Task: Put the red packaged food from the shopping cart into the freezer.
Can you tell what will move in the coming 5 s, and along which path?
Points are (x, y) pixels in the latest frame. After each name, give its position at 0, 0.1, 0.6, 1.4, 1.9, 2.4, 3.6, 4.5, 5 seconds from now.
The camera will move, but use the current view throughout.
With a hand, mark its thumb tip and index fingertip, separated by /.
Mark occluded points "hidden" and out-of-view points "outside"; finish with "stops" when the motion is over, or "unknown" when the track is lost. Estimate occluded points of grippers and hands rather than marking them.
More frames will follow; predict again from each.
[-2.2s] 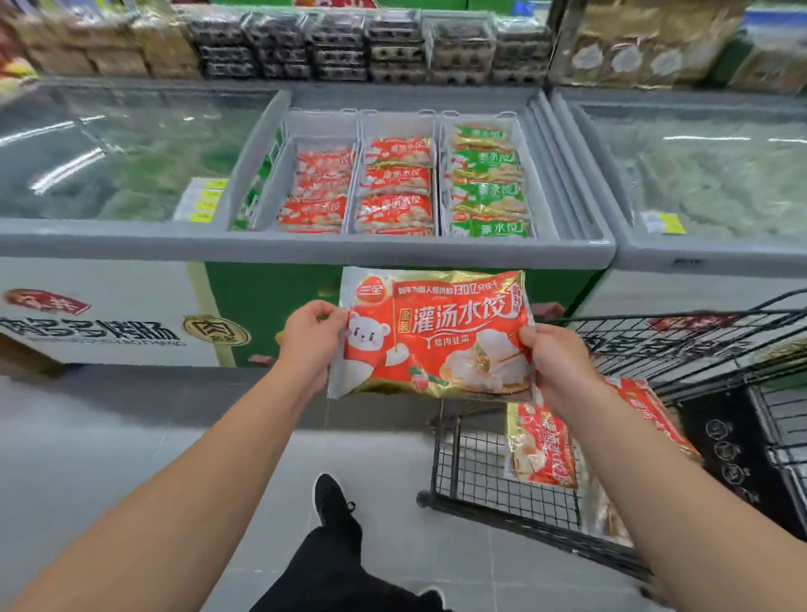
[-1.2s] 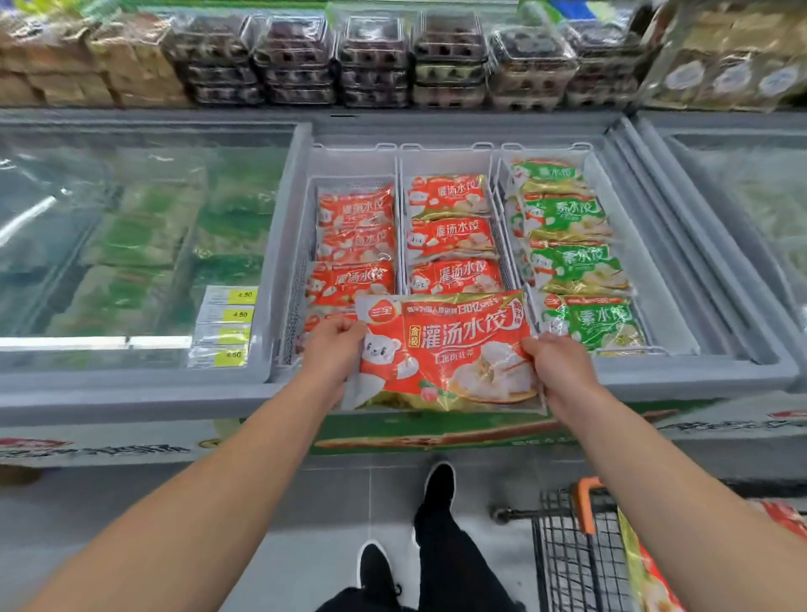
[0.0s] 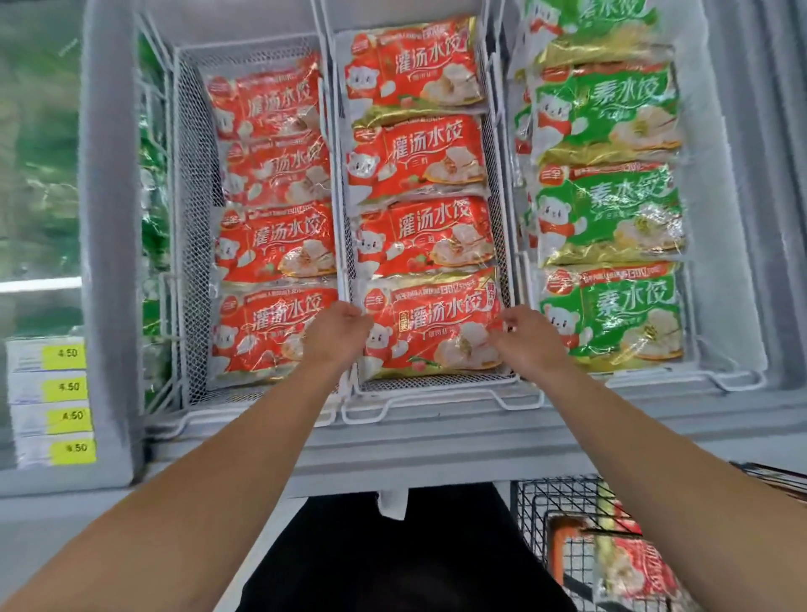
red dumpling bag: (637, 555) (637, 555) (637, 555) (637, 555) (637, 555) (637, 555) (617, 559) outside outside
left hand: (370, 314)/(361, 312) (368, 318)/(362, 309) (369, 454)/(370, 441) outside outside (622, 583)/(621, 587) (595, 505)/(588, 493) outside outside
right hand: (494, 333)/(495, 327) (490, 336)/(491, 325) (486, 489)/(496, 457) outside outside outside (639, 611)/outside outside outside

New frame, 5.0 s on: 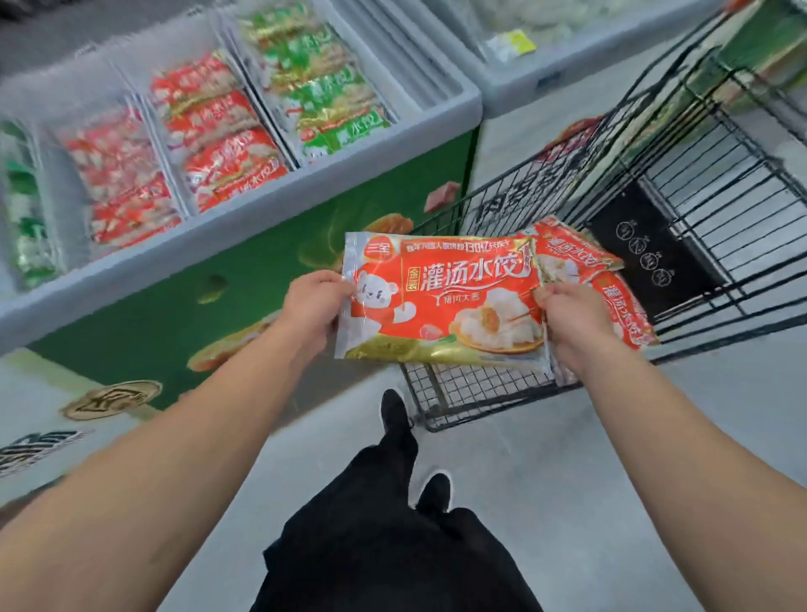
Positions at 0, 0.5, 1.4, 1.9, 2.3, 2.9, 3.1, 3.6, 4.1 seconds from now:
red dumpling bag: (444, 299) (293, 262) (186, 170) (210, 151) stops
left hand: (354, 293)/(353, 293) (174, 282)/(174, 282) (92, 163)/(86, 165) (135, 144)/(134, 146) (142, 139)/(140, 148) (125, 135)/(129, 137) (117, 137)/(124, 137) (199, 164)/(212, 160) (362, 245)/(372, 239)
right hand: (533, 294)/(525, 292) (371, 227)/(356, 231) (218, 119)/(204, 121) (231, 88)/(227, 101) (225, 108)/(231, 113) (198, 111)/(215, 113) (195, 127)/(213, 129) (282, 195)/(293, 191) (437, 300)/(448, 297)

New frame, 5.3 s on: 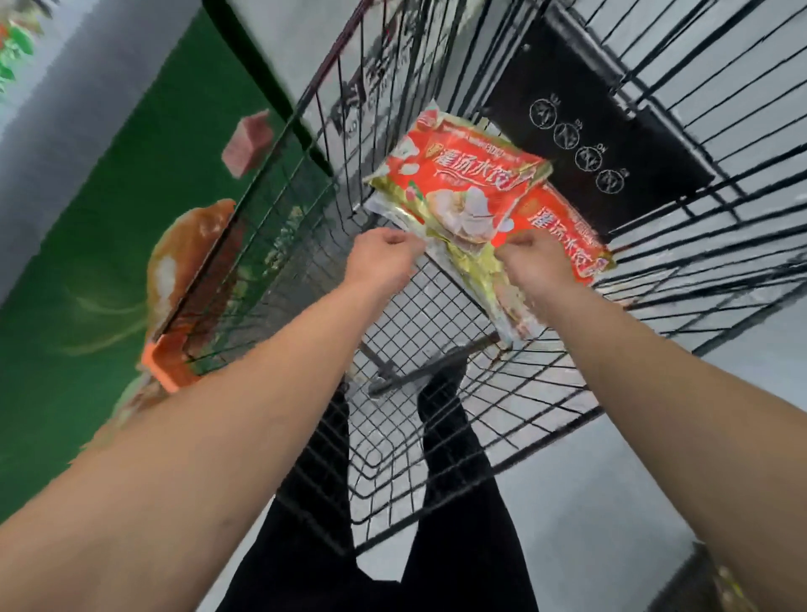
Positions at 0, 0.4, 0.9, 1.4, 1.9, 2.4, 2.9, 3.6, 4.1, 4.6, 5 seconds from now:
red dumpling bag: (460, 177) (459, 176) (516, 228) (507, 249) (448, 269) (265, 361) (41, 547) outside outside outside outside
left hand: (423, 244)/(422, 248) (445, 218)/(444, 223) (432, 205)/(414, 206) (458, 238)/(457, 242) (346, 267)/(358, 293) (69, 442)/(109, 448) outside outside outside outside outside
right hand: (489, 249)/(493, 248) (495, 191)/(500, 203) (571, 230)/(563, 239) (582, 235)/(574, 244) (528, 263)/(522, 267) (332, 393)/(333, 387) outside outside outside outside outside

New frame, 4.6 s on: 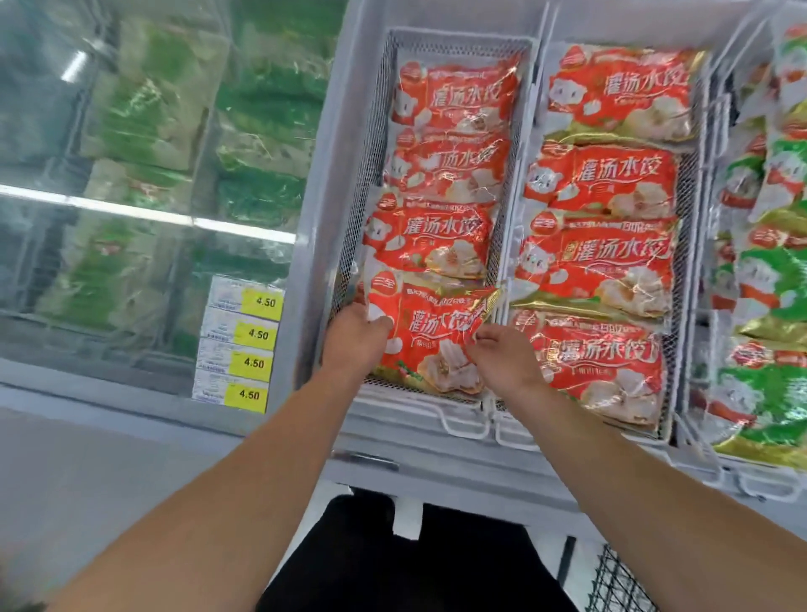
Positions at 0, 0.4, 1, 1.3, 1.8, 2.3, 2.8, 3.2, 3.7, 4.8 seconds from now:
red dumpling bag: (426, 332) (416, 328) (411, 301) stops
left hand: (386, 320)/(390, 326) (390, 321)/(394, 312) (407, 462)/(411, 417) outside/(524, 611) outside outside outside outside outside outside
right hand: (472, 348)/(472, 360) (461, 351)/(469, 333) (514, 546)/(531, 508) outside outside outside outside outside outside outside

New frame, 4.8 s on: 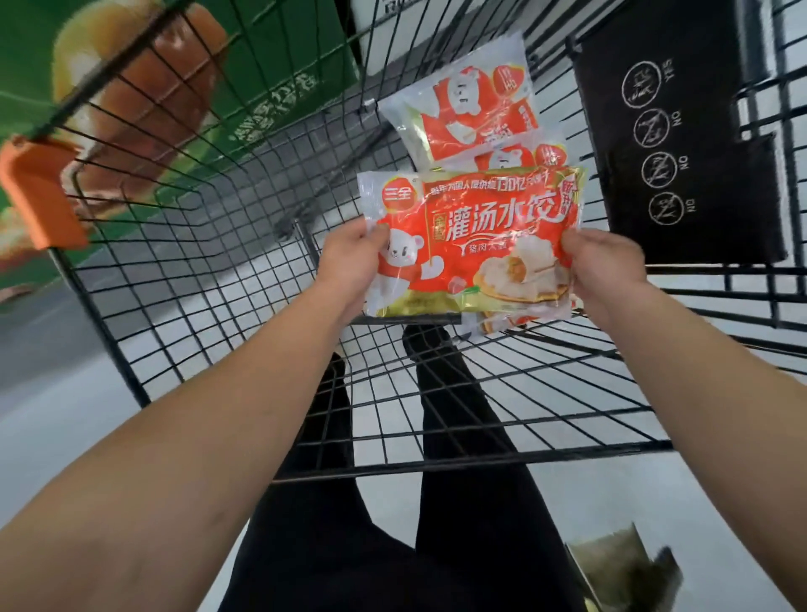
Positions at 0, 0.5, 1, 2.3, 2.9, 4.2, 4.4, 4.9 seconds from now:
red dumpling bag: (469, 244) (313, 235) outside outside outside outside outside outside
left hand: (385, 231)/(400, 237) (85, 252)/(114, 279) outside unknown
right hand: (554, 241)/(548, 248) (424, 236)/(407, 243) outside unknown

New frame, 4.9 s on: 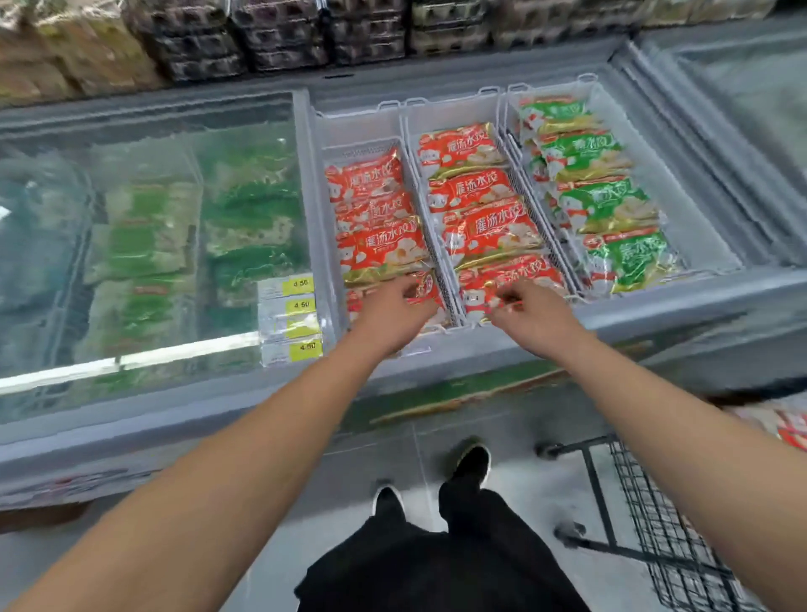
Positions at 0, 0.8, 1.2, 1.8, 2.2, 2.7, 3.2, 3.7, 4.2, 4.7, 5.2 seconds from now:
left hand: (437, 302)/(422, 281) outside outside outside outside outside outside outside/(795, 522) (804, 527)/(791, 513) (779, 520)/(773, 513) (798, 537)/(805, 539)
right hand: (488, 308)/(494, 289) outside outside outside outside outside outside outside outside outside outside

